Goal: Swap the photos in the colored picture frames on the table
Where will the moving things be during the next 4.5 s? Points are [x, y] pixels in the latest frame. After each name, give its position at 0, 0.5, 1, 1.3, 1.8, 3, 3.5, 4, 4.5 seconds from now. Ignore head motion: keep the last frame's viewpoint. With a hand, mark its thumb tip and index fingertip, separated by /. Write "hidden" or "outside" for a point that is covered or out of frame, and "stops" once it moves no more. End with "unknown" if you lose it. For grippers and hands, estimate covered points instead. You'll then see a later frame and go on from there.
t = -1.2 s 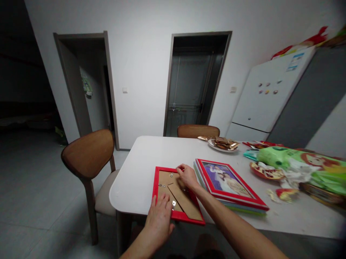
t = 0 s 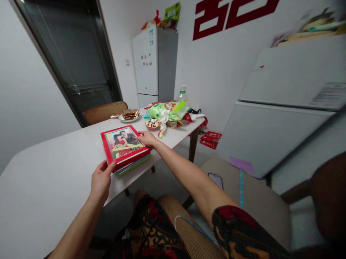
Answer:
red picture frame: [124, 142] [121, 148] [71, 158] [69, 159] [20, 185] [59, 167] [50, 183] [79, 211] [88, 206]
red picture frame: [131, 160] [125, 163] [77, 173] [77, 173] [58, 167] stops
brown frame backing board: hidden hidden hidden hidden hidden hidden hidden [79, 210] [88, 206]
photo of couple in red dress and dark suit: [124, 141] [120, 147] [70, 157] [69, 158] [17, 178] [57, 166] hidden hidden hidden
light blue picture frame: [132, 164] [125, 167] [75, 176] [74, 177] [45, 191] stops
green picture frame: [134, 168] [125, 170] [71, 179] [69, 180] outside outside outside outside hidden
left hand: [118, 161]/[114, 159] [111, 163]/[108, 159] [54, 172]/[55, 171] [46, 180]/[42, 182] outside [47, 188]/[56, 192] [57, 212]/[55, 193] [97, 231]/[97, 214] [102, 232]/[101, 212]
right hand: [136, 139]/[134, 135] [135, 149]/[132, 151] [87, 156]/[85, 156] [89, 153]/[92, 148] [3, 160]/[8, 123] [71, 180]/[67, 176] [70, 164]/[77, 154] [94, 193]/[88, 188] [106, 188]/[102, 180]

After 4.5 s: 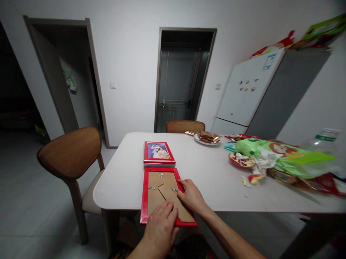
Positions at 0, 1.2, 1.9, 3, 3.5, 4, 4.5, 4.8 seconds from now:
brown frame backing board: [165, 194] [158, 195] [157, 197] [161, 198] [161, 192] [122, 193] [126, 197] [115, 200]
left hand: [174, 227]/[177, 208] [161, 228]/[156, 204] [161, 229]/[157, 208] [160, 228]/[156, 212] [158, 209]/[153, 190] [114, 191]/[113, 182] [126, 196]/[126, 183] [178, 211]/[178, 190]
right hand: [181, 190]/[178, 181] [161, 202]/[158, 201] [158, 177]/[159, 178] [162, 179]/[160, 174] [165, 189]/[164, 186] [172, 183]/[172, 177] [182, 185]/[181, 173] [180, 183]/[183, 167]

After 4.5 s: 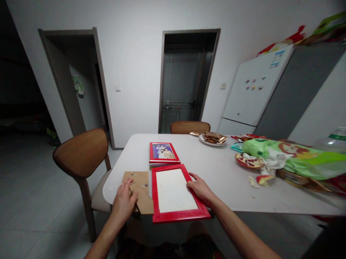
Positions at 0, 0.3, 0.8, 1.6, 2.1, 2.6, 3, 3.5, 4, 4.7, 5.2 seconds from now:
brown frame backing board: [137, 191] [130, 190] [130, 190] [130, 190] [130, 190] [130, 190] [130, 190] [130, 190] [130, 190] [144, 185] [176, 191]
photo of couple in red dress and dark suit: [175, 190] [174, 184] [150, 186] [152, 190] [150, 177] [172, 181] [183, 189] [176, 188] [174, 190] [177, 185] hidden
left hand: [134, 192]/[134, 181] [184, 207]/[184, 188] [140, 192]/[137, 179] [151, 215]/[156, 196] [147, 191]/[151, 181] [164, 192]/[160, 180] [175, 227]/[174, 200] [169, 222]/[172, 205] [161, 223]/[165, 201] [140, 203]/[141, 190] [168, 209]/[170, 199]
right hand: [188, 184]/[187, 172] [186, 181]/[188, 166] [193, 183]/[191, 176] [191, 185]/[191, 179] [171, 184]/[167, 180] [186, 176]/[181, 171] [189, 180]/[182, 174] [182, 176]/[181, 174] [178, 179]/[178, 172] [158, 203]/[155, 186] [187, 209]/[183, 195]

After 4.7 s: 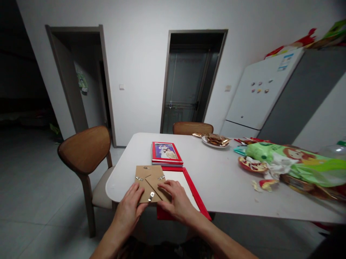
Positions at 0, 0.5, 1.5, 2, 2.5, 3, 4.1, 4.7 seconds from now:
brown frame backing board: [151, 183] [181, 190] [180, 192] [181, 191] [178, 190] [175, 193] [175, 190] [180, 191]
left hand: [142, 202]/[144, 189] [170, 209]/[171, 199] [176, 219]/[173, 202] [177, 220]/[172, 206] [175, 220]/[170, 201] [171, 221]/[169, 198] [167, 220]/[167, 200] [175, 229]/[177, 211]
right hand: [160, 202]/[158, 185] [189, 210]/[185, 195] [185, 188]/[185, 187] [181, 214]/[175, 210] [180, 213]/[175, 212] [163, 183]/[161, 184] [170, 171]/[171, 170] [190, 183]/[187, 180]

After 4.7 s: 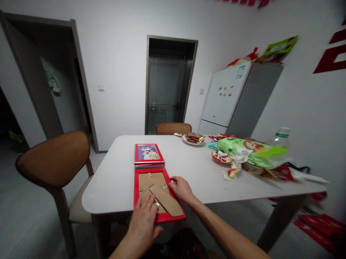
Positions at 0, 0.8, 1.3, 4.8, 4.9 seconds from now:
red picture frame: [156, 194] [171, 182] [192, 173] stops
red picture frame: [149, 153] [149, 153] [149, 153] [132, 172] [137, 177]
photo of couple in red dress and dark suit: hidden [172, 180] [192, 172] stops
left hand: [157, 231]/[159, 212] [163, 184]/[154, 176] [183, 189]/[179, 175] [122, 181]/[121, 174] [130, 187]/[127, 179]
right hand: [170, 182]/[169, 180] [182, 184]/[177, 181] [201, 170]/[198, 170] [159, 213]/[152, 204] [156, 187]/[156, 177]

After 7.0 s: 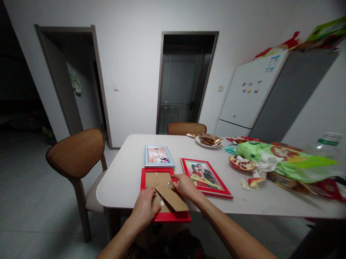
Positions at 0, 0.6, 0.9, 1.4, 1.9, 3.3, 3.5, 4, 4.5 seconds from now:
brown frame backing board: [163, 191] [160, 191] [158, 193] [156, 193] [156, 194] [123, 192] [113, 195] stops
purple wedding photo: hidden hidden hidden hidden hidden [165, 191] [164, 189] [155, 179] [140, 191]
left hand: [157, 206]/[158, 193] [157, 194]/[156, 183] [146, 190]/[149, 186] [146, 182]/[149, 182] [144, 193]/[145, 184] [115, 184]/[112, 174] [151, 195]/[150, 180] [158, 197]/[164, 180] [125, 202]/[124, 190]
right hand: [172, 182]/[170, 178] [166, 198]/[163, 194] [164, 188]/[162, 189] [157, 176]/[156, 173] [163, 199]/[164, 191] [179, 188]/[178, 176] [177, 189]/[180, 175] [174, 186]/[178, 173] [180, 188]/[180, 180]

